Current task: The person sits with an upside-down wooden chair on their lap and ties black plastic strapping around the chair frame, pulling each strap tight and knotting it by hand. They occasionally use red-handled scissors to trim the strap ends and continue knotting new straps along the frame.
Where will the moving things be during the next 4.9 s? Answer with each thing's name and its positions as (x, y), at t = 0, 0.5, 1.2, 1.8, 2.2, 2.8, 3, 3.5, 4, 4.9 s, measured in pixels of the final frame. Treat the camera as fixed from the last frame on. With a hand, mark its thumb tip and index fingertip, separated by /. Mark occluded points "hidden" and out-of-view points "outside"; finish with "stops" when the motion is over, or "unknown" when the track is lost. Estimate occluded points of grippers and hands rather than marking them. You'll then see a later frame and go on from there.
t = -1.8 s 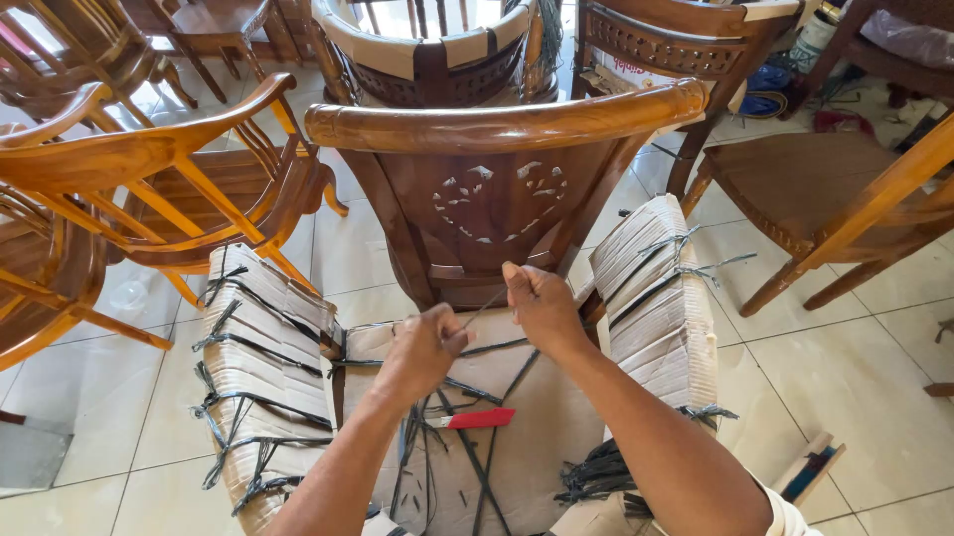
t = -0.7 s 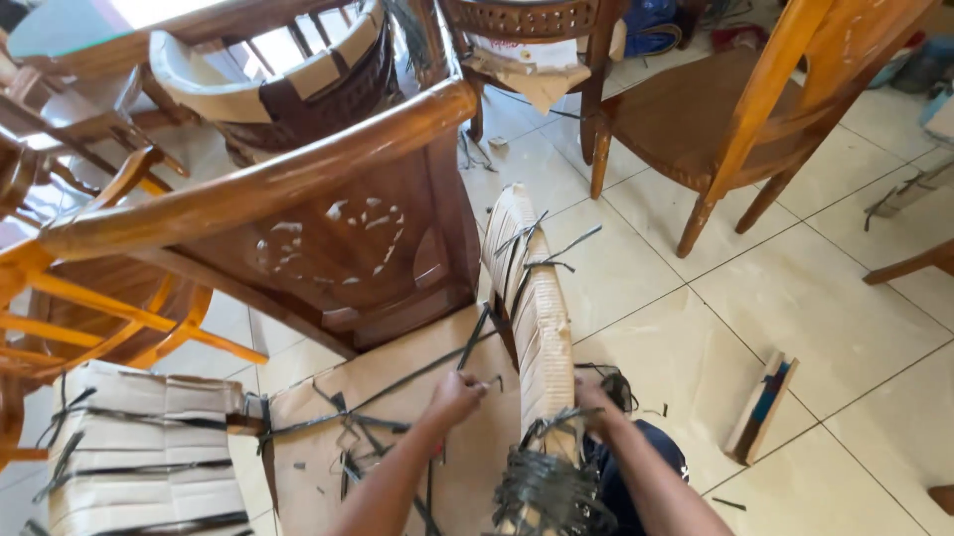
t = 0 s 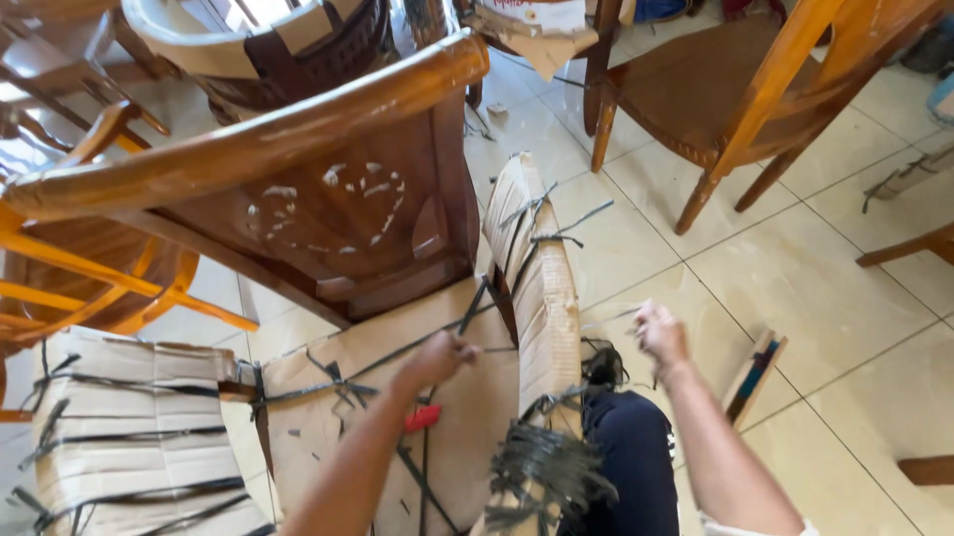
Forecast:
black plastic strap: (504, 350) (594, 296) (552, 293) (562, 267) (575, 256) (545, 281) (527, 283) (546, 278) (556, 267) (571, 272)
left hand: (479, 350)/(469, 365) (473, 276)/(479, 291) (545, 286)/(540, 298) (557, 266)/(560, 272) (559, 264)/(553, 274) (541, 256)/(535, 274) (527, 254)/(524, 273) (544, 284)/(533, 278) (535, 279)/(539, 278) (545, 255)/(554, 267)
right hand: (646, 304)/(640, 315) (661, 253)/(652, 269) (586, 241)/(565, 246) (578, 238)/(578, 255) (616, 222)/(611, 239) (547, 287)/(549, 252) (546, 296)/(538, 280) (556, 278)/(551, 274) (570, 268)/(569, 268) (629, 265)/(625, 280)

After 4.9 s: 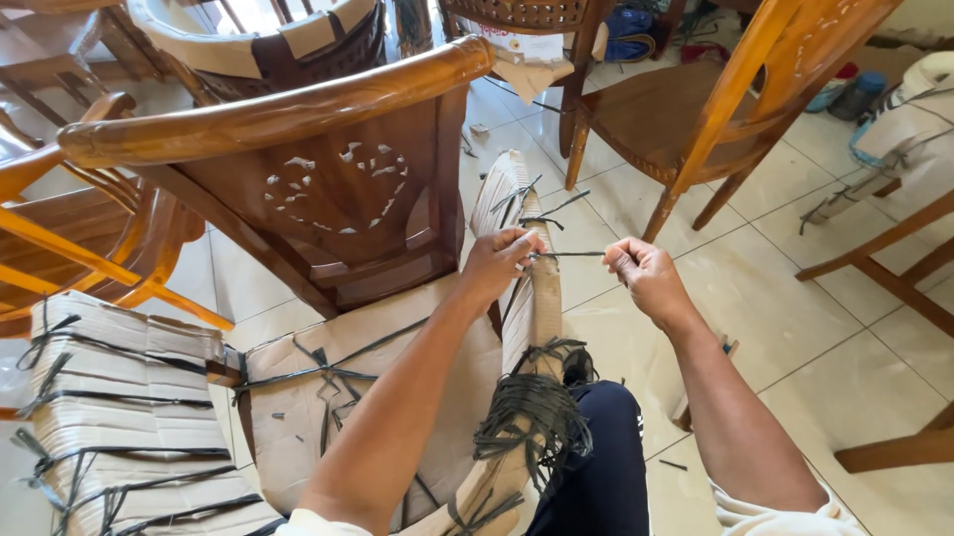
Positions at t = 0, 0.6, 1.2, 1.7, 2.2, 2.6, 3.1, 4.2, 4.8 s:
black plastic strap: (558, 255) (547, 238) (546, 233) (543, 246) (544, 249) (546, 250) (540, 253) (567, 251) (567, 251)
bundle of black plastic straps: (532, 408) (532, 408) (532, 408) (532, 408) (532, 408) (532, 408) (532, 408) (558, 402) (590, 388)
left hand: (535, 237)/(542, 249) (558, 246)/(552, 249) (544, 232)/(525, 218) (539, 248)/(525, 219) (537, 250)/(536, 240) (545, 258)/(541, 252) (538, 263)/(531, 256) (550, 363)/(549, 355) (535, 399)/(558, 307)
right hand: (608, 248)/(605, 263) (559, 231)/(543, 231) (546, 237)/(548, 244) (550, 246)/(543, 236) (551, 250)/(549, 252) (550, 244)/(544, 249) (549, 248)/(548, 253) (588, 455)/(597, 376) (623, 407)/(605, 387)

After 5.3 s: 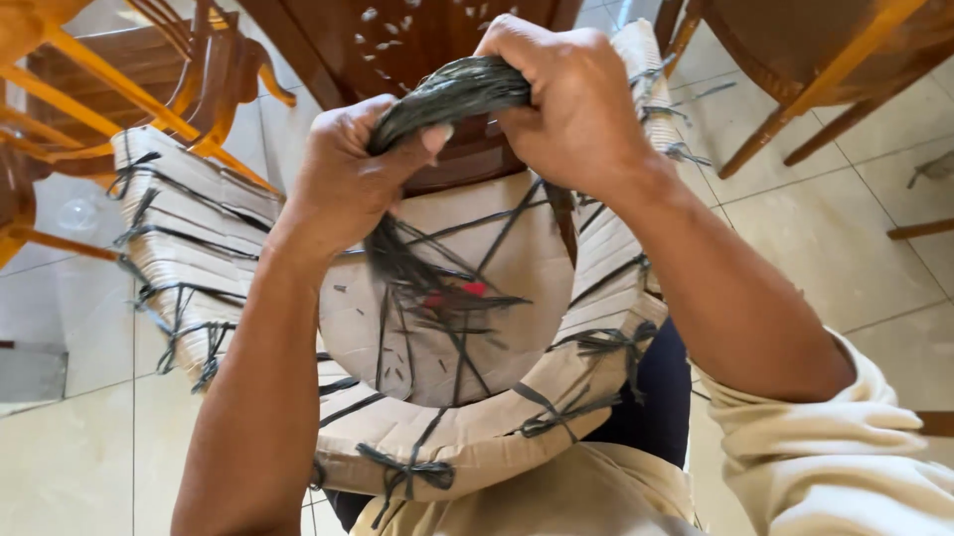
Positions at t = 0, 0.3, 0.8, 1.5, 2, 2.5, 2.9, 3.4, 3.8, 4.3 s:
bundle of black plastic straps: (447, 92) (389, 161) (383, 225) (387, 213) (397, 214) (389, 218) (365, 272) (351, 262) (353, 274) (394, 323)
black plastic strap: hidden hidden hidden hidden hidden (433, 169) (466, 113) (495, 115) (493, 105) (502, 276)
left hand: (443, 136)/(432, 152) (376, 166)/(376, 186) (374, 171)/(385, 177) (336, 139)/(398, 156) (366, 152)/(416, 163) (390, 168)/(407, 174) (367, 187)/(377, 207) (352, 216)/(353, 232) (363, 227)/(363, 239) (416, 192)/(442, 210)
right hand: (509, 94)/(491, 80) (442, 176)/(438, 162) (431, 193)/(437, 190) (402, 204)/(405, 190) (413, 191)/(411, 179) (440, 164)/(438, 171) (526, 100)/(518, 105) (563, 84)/(558, 87) (565, 73)/(559, 83) (400, 252)/(412, 263)

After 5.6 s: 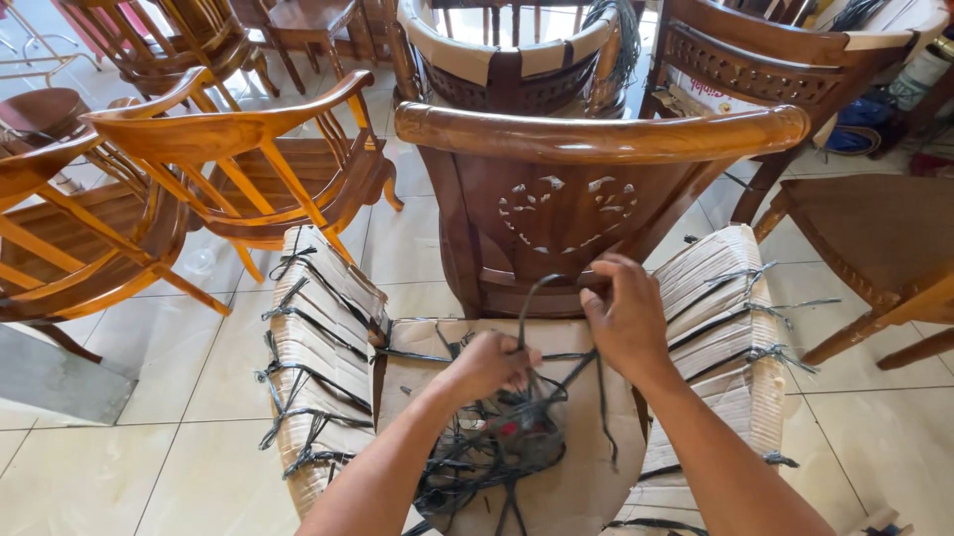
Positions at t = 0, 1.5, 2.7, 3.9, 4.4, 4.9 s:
black plastic strap: (549, 280) (540, 264) (551, 306) (578, 284) (538, 294) (543, 339)
left hand: (540, 354)/(532, 372) (481, 325)/(472, 276) (516, 313)/(516, 326) (504, 356)/(494, 359) (539, 355)/(537, 290) (561, 351)/(550, 335)
right hand: (580, 284)/(600, 265) (610, 271)/(580, 278) (587, 287)/(592, 302) (681, 260)/(661, 274) (535, 353)/(542, 361) (544, 356)/(556, 350)

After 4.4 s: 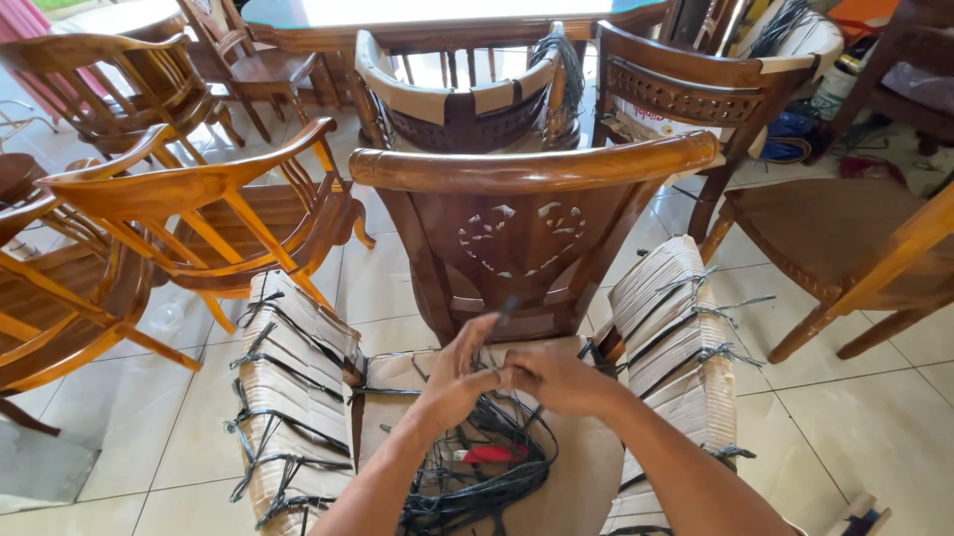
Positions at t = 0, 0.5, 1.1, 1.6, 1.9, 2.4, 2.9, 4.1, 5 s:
black plastic strap: (504, 320) (512, 363) (511, 332) (503, 349) (520, 347) (524, 350) (559, 395) (784, 469) (658, 372)
left hand: (508, 379)/(502, 317) (528, 374)/(518, 359) (470, 337)/(460, 356) (466, 326)/(456, 316) (524, 354)/(521, 349) (503, 363)/(500, 365) (535, 400)/(522, 408) (608, 417)/(579, 431) (676, 324)/(673, 352)
right hand: (507, 378)/(515, 385) (514, 380)/(526, 373) (554, 325)/(555, 325) (535, 333)/(541, 342) (522, 342)/(533, 348) (561, 301)/(557, 304) (779, 407)/(769, 410) (894, 487)/(872, 484) (677, 376)/(664, 377)

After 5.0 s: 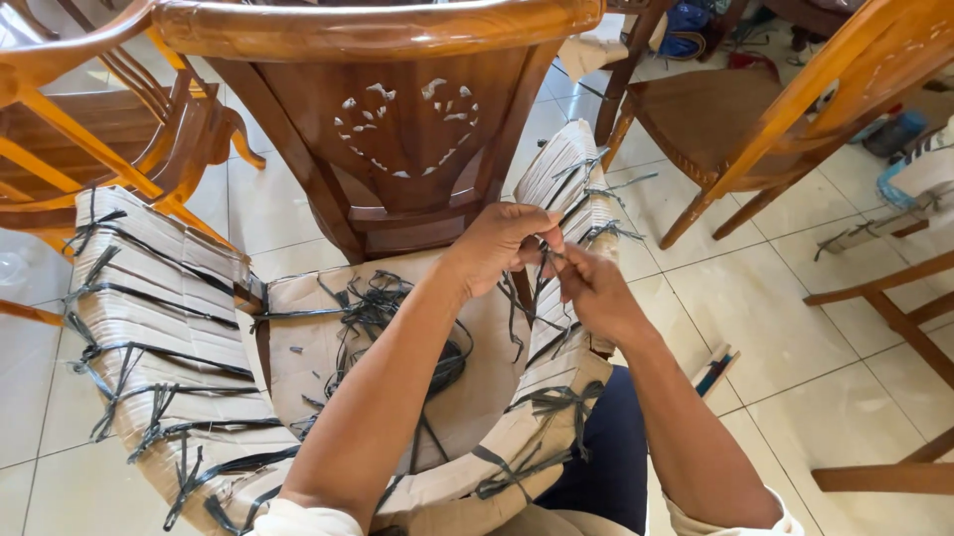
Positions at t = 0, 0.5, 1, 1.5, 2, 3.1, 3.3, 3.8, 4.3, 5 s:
black plastic strap: (541, 265) (516, 238) (495, 230) (496, 236) (520, 253) (552, 257) (559, 268) (563, 249) (561, 250) (542, 253)
left hand: (554, 216)/(552, 243) (438, 163)/(438, 185) (387, 150)/(392, 177) (353, 120)/(368, 157) (436, 179)/(422, 182) (544, 261)/(529, 260) (557, 274)/(553, 280) (553, 248)/(552, 246) (557, 233)/(553, 239) (467, 211)/(466, 238)
right hand: (560, 268)/(549, 271) (559, 258)/(559, 281) (554, 256)/(553, 277) (554, 259)/(552, 278) (557, 257)/(553, 277) (574, 252)/(565, 266) (572, 254)/(565, 269) (570, 254)/(566, 274) (575, 250)/(570, 271) (582, 244)/(576, 265)

